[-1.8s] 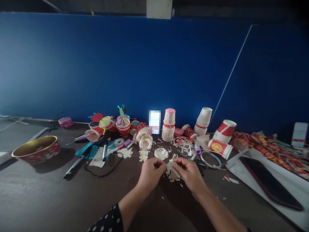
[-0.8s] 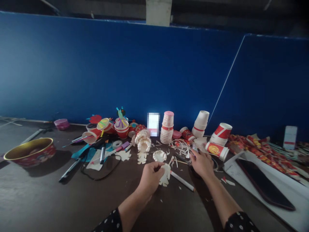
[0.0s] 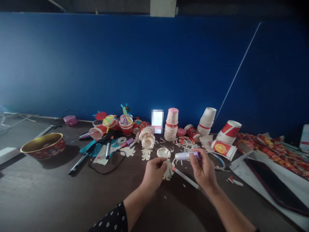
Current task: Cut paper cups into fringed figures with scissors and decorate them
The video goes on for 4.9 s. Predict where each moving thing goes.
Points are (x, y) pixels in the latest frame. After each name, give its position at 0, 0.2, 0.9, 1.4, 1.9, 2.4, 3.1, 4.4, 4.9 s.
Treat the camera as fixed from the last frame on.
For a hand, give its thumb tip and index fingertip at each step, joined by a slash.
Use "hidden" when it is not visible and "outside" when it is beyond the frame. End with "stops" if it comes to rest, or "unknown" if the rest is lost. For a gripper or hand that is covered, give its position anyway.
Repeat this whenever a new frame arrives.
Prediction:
white paper figure cutout: (168, 170) (169, 171) (169, 171) (169, 171) (168, 170) (168, 170) (166, 168) (177, 160) (178, 160)
purple glue pen: (187, 156) (182, 158) (182, 159) (181, 159) (182, 159) (180, 159) (199, 152) (200, 155) (200, 155)
left hand: (169, 163)/(169, 161) (168, 164)/(170, 161) (168, 163)/(170, 161) (168, 164)/(170, 162) (167, 163)/(169, 160) (167, 163)/(170, 161) (165, 161)/(167, 162) (159, 151)/(155, 146) (162, 153)/(161, 148)
right hand: (191, 154)/(191, 153) (185, 159)/(186, 156) (183, 161)/(183, 156) (183, 161)/(183, 156) (183, 161)/(184, 156) (182, 162)/(182, 157) (201, 155)/(201, 151) (180, 159)/(182, 163) (180, 159)/(182, 164)

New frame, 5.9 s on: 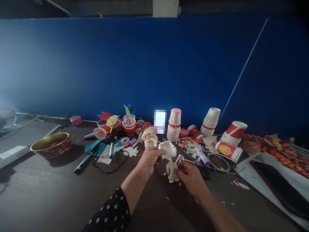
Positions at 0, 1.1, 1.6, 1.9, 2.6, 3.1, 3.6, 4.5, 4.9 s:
white paper figure cutout: (172, 171) (172, 173) (172, 173) (172, 173) (172, 174) (175, 178) (179, 175) (180, 178) (178, 175)
fringed white paper cup base: (167, 150) (169, 153) (169, 153) (169, 153) (168, 154) (173, 157) (178, 155) stops
left hand: (167, 151)/(163, 153) (171, 158)/(168, 155) (171, 159)/(168, 155) (170, 159)/(168, 156) (171, 161)/(170, 154) (174, 164)/(173, 158) (178, 155)/(177, 161) unknown
right hand: (174, 169)/(174, 171) (173, 170)/(175, 172) (173, 169)/(176, 172) (173, 170)/(175, 172) (172, 170)/(175, 172) (174, 166)/(175, 170) (178, 163)/(179, 167) (179, 162)/(177, 162) (180, 161)/(176, 162)

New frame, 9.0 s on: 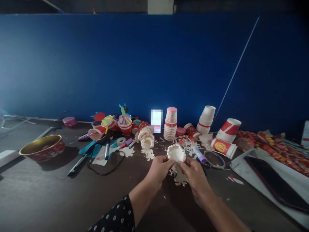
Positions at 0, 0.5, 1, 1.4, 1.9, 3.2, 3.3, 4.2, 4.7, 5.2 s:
white paper figure cutout: (180, 175) (175, 171) (176, 174) (178, 177) (177, 172) (177, 175) (177, 176) (177, 177) (170, 168) (164, 161)
fringed white paper cup base: (176, 153) (174, 152) (175, 153) (175, 154) (177, 152) (176, 153) (176, 153) (175, 155) (169, 148) (159, 145)
white marker with orange cap: hidden hidden hidden hidden hidden hidden hidden hidden (182, 176) (176, 171)
left hand: (177, 160)/(175, 165) (174, 158)/(174, 163) (176, 160)/(176, 164) (177, 162)/(177, 165) (177, 158)/(175, 166) (178, 160)/(179, 162) (178, 160)/(179, 161) (177, 161)/(177, 165) (171, 153)/(171, 153) (163, 150)/(160, 146)
right hand: (176, 161)/(174, 161) (176, 159)/(174, 161) (175, 160)/(172, 161) (175, 160)/(172, 158) (177, 158)/(174, 157) (176, 159)/(174, 160) (176, 159)/(173, 159) (175, 161)/(172, 158) (178, 158)/(176, 160) (176, 169)/(177, 169)

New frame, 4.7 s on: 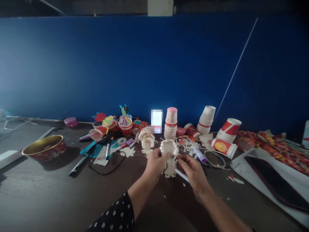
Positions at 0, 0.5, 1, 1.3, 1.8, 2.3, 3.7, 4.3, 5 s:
white paper figure cutout: (170, 168) (164, 161) (160, 153) (152, 150) (158, 151) (159, 153) (184, 199) (184, 200) (171, 198)
fringed white paper cup base: (169, 148) (159, 145) (152, 141) (144, 138) (150, 141) (152, 143) (178, 176) (175, 177) (173, 177)
white marker with orange cap: (182, 175) (176, 171) (180, 164) (170, 189) (176, 178) (182, 163) (187, 161) (191, 155) (190, 156)
left hand: (172, 152)/(171, 153) (163, 149)/(161, 146) (156, 144)/(152, 139) (148, 141)/(141, 135) (154, 143)/(148, 137) (155, 144)/(150, 138) (173, 173)/(170, 173) (171, 177)/(173, 166) (169, 170)/(171, 162)
right hand: (178, 158)/(177, 159) (177, 169)/(178, 169) (179, 164)/(181, 167) (164, 174)/(165, 177) (173, 166)/(173, 166) (179, 155)/(180, 157) (184, 153)/(185, 152) (184, 154)/(183, 150) (184, 153)/(183, 152)

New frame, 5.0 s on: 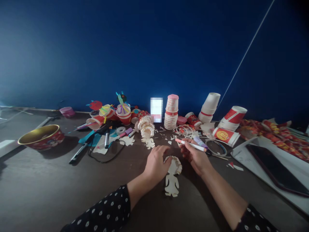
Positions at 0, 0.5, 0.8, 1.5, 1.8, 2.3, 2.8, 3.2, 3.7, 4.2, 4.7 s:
white marker with orange cap: (191, 145) (191, 145) (185, 147) (187, 153) (188, 152) (188, 152) (191, 153) (192, 152) (194, 150) (187, 147) (183, 151)
left hand: (169, 158)/(171, 150) (167, 149)/(169, 147) (176, 156)/(174, 151) (179, 156)/(180, 159) (180, 155)/(181, 158) (178, 155)/(177, 161) (176, 158)/(180, 157) (180, 159)/(180, 159) (170, 155)/(169, 146) (170, 167)/(169, 157) (170, 167)/(166, 158)
right hand: (184, 142)/(184, 141) (185, 142)/(186, 148) (181, 145)/(182, 150) (179, 147)/(181, 155) (180, 145)/(181, 155) (180, 145)/(181, 156) (179, 146)/(172, 145) (182, 143)/(170, 150) (186, 142)/(181, 146) (181, 147)/(178, 151) (176, 152)/(177, 156)

